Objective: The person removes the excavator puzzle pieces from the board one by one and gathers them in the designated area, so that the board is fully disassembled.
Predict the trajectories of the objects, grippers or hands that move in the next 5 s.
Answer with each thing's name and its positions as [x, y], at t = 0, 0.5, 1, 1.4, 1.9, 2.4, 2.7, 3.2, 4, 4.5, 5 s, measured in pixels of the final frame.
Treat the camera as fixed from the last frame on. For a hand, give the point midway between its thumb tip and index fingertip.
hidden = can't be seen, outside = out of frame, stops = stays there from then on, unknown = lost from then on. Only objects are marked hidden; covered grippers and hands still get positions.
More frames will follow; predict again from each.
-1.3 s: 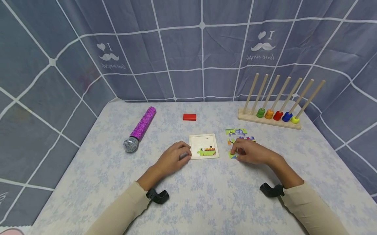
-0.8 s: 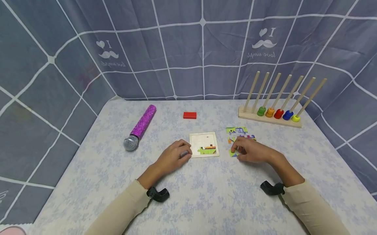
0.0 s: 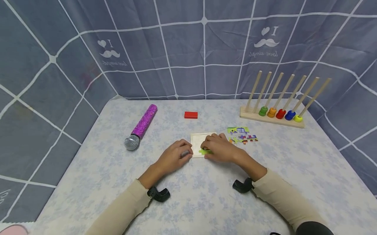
green puzzle piece with side tab: [204, 151] [204, 152] [204, 151] [204, 151] [237, 138] [246, 151] [246, 151] [246, 151] hidden hidden hidden
right hand: [201, 154] [201, 154] [202, 152] [202, 151] [235, 140] [246, 153] [247, 154] [247, 153] [211, 153] stops

